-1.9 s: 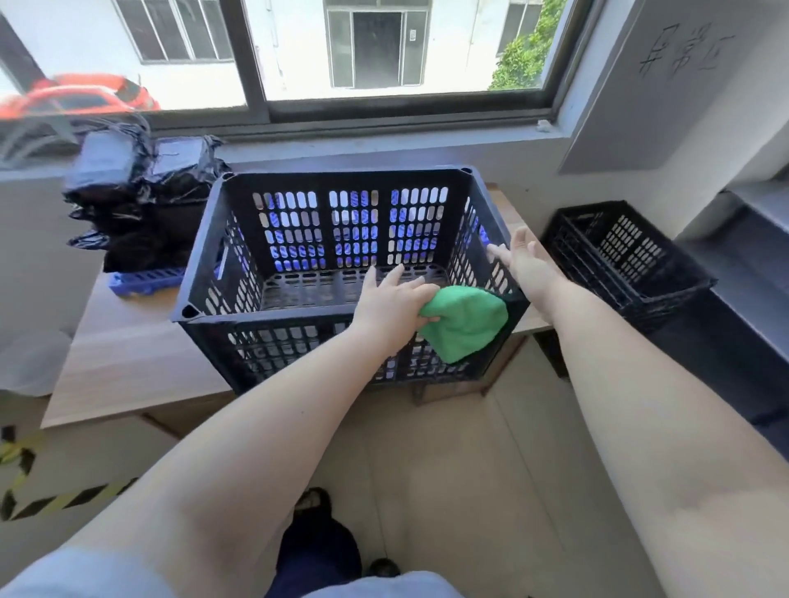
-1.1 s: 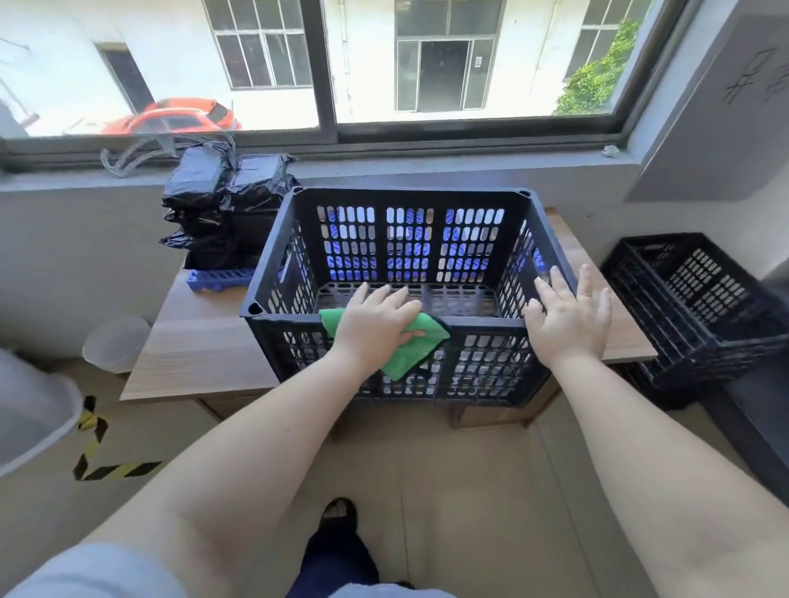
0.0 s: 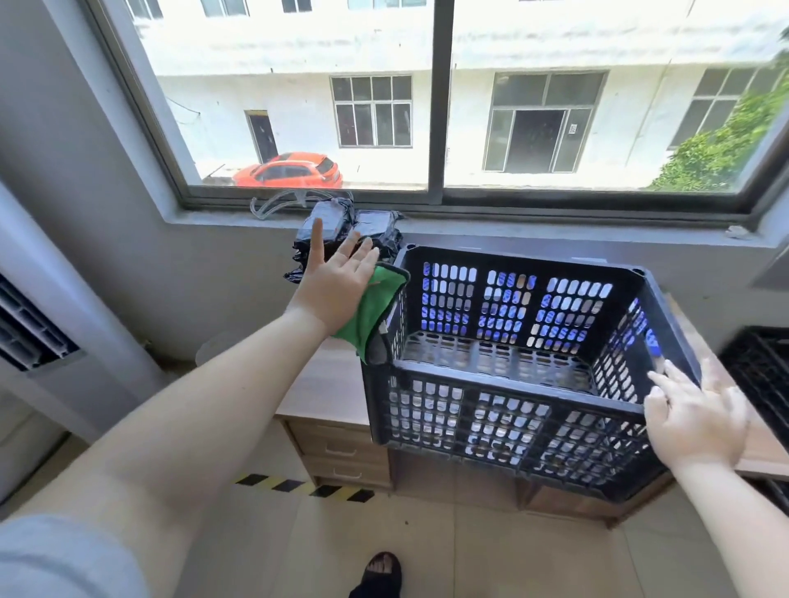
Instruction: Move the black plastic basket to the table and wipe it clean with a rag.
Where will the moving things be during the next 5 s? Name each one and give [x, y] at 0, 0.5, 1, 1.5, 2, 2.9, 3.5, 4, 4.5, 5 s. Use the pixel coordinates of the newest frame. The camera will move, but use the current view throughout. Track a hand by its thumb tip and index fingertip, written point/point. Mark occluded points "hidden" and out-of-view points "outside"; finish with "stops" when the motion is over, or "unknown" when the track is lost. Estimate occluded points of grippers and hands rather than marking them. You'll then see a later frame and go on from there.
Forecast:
green rag: [370, 305] [390, 317] [402, 289] [424, 254] [465, 230] [634, 181] [757, 39] [604, 151] [615, 109] [618, 76]
left hand: [350, 272]/[367, 246] [410, 333]/[409, 305] [406, 301]/[418, 281] [418, 259]/[435, 254] [464, 209]/[478, 205] [656, 110]/[621, 120] outside [571, 84]/[549, 103] [535, 102]/[552, 79] [550, 33]/[545, 46]
right hand: [659, 388]/[652, 379] [658, 390]/[650, 387] [551, 340]/[551, 328] [506, 285]/[505, 284] [502, 246]/[503, 230] [679, 146]/[680, 158] outside [677, 118]/[672, 118] [691, 68]/[702, 42] [714, 17]/[709, 29]

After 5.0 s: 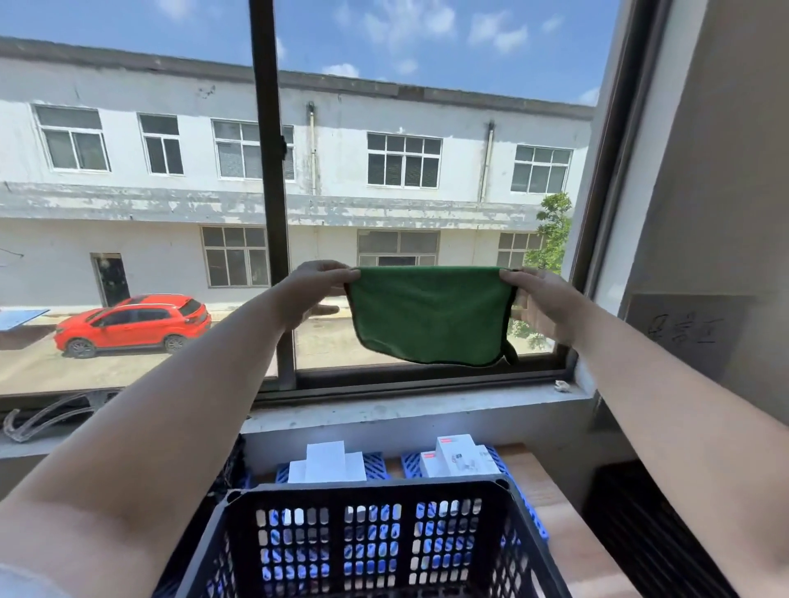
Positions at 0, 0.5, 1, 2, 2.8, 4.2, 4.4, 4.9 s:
green rag: [432, 314] [463, 327] [520, 339] [751, 353] [700, 283] [614, 350] [606, 375] [564, 469]
left hand: [360, 276]/[360, 283] [427, 266]/[435, 263] [523, 289]/[520, 280] [662, 291]/[656, 284] [605, 263]/[612, 258] [578, 330]/[559, 335] [574, 363]/[559, 362] [542, 447]/[522, 447]
right hand: [495, 275]/[495, 281] [517, 265]/[510, 257] [535, 276]/[531, 272] outside [733, 268]/[726, 267] [589, 347]/[578, 341] [588, 373]/[581, 368] [558, 450]/[555, 448]

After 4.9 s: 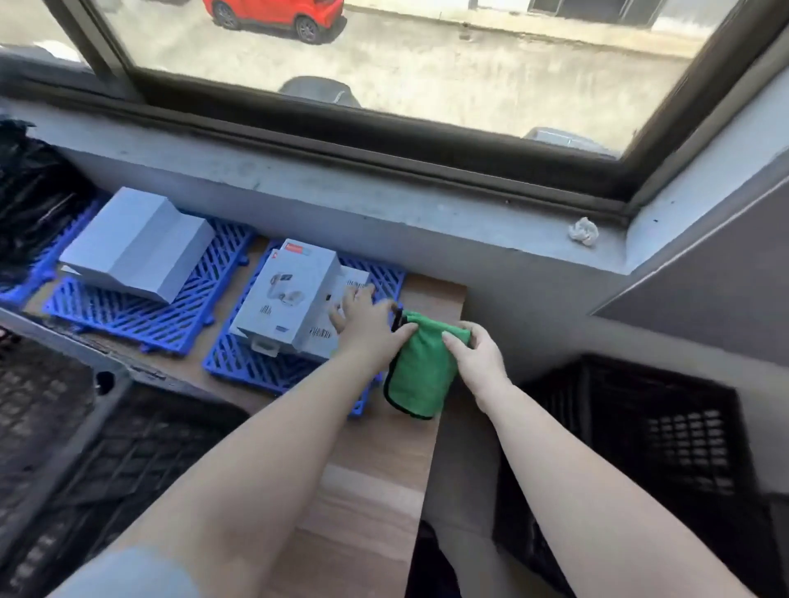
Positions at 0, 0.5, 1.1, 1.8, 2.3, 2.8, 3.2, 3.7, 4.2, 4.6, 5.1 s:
black plastic basket: [86, 456] [86, 456] [86, 456] [86, 456] [86, 456] [45, 432] [44, 430] outside outside outside [257, 565]
green rag: [423, 365] [427, 338] [414, 355] [415, 346] stops
left hand: [414, 322]/[395, 305] [416, 371]/[410, 339] [370, 389]/[379, 355] outside outside outside outside outside unknown
right hand: [443, 335]/[451, 328] [422, 368]/[428, 337] [434, 355]/[410, 324] outside outside outside outside outside outside outside unknown

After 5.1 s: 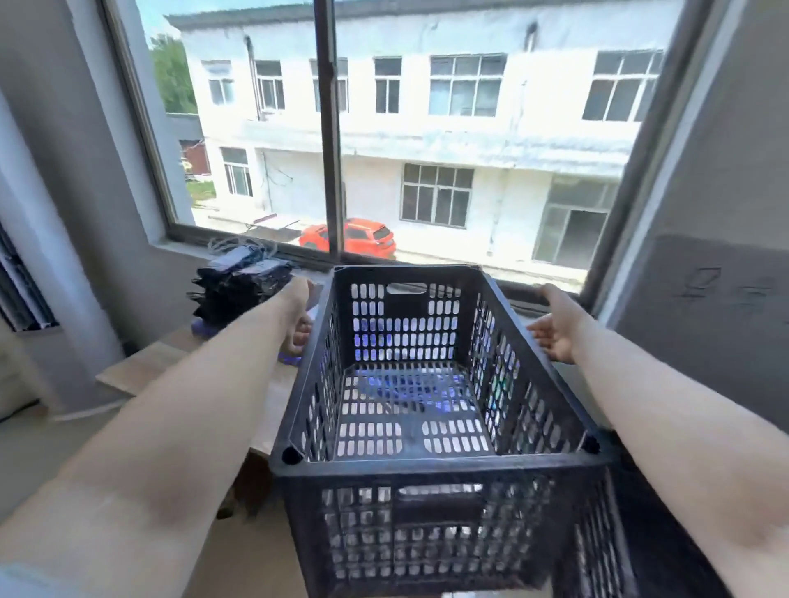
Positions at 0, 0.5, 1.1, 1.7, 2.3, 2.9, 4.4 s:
black plastic basket: [425, 419] [625, 472] [774, 514] [742, 496] [745, 500] [750, 498] [758, 492]
left hand: [318, 290]/[322, 319] [551, 307]/[545, 340] [689, 384]/[701, 406] [668, 408]/[677, 420] [682, 429]/[667, 417] [669, 444]/[671, 404] [705, 443]/[692, 418]
right hand: [532, 290]/[523, 324] outside outside outside outside outside outside

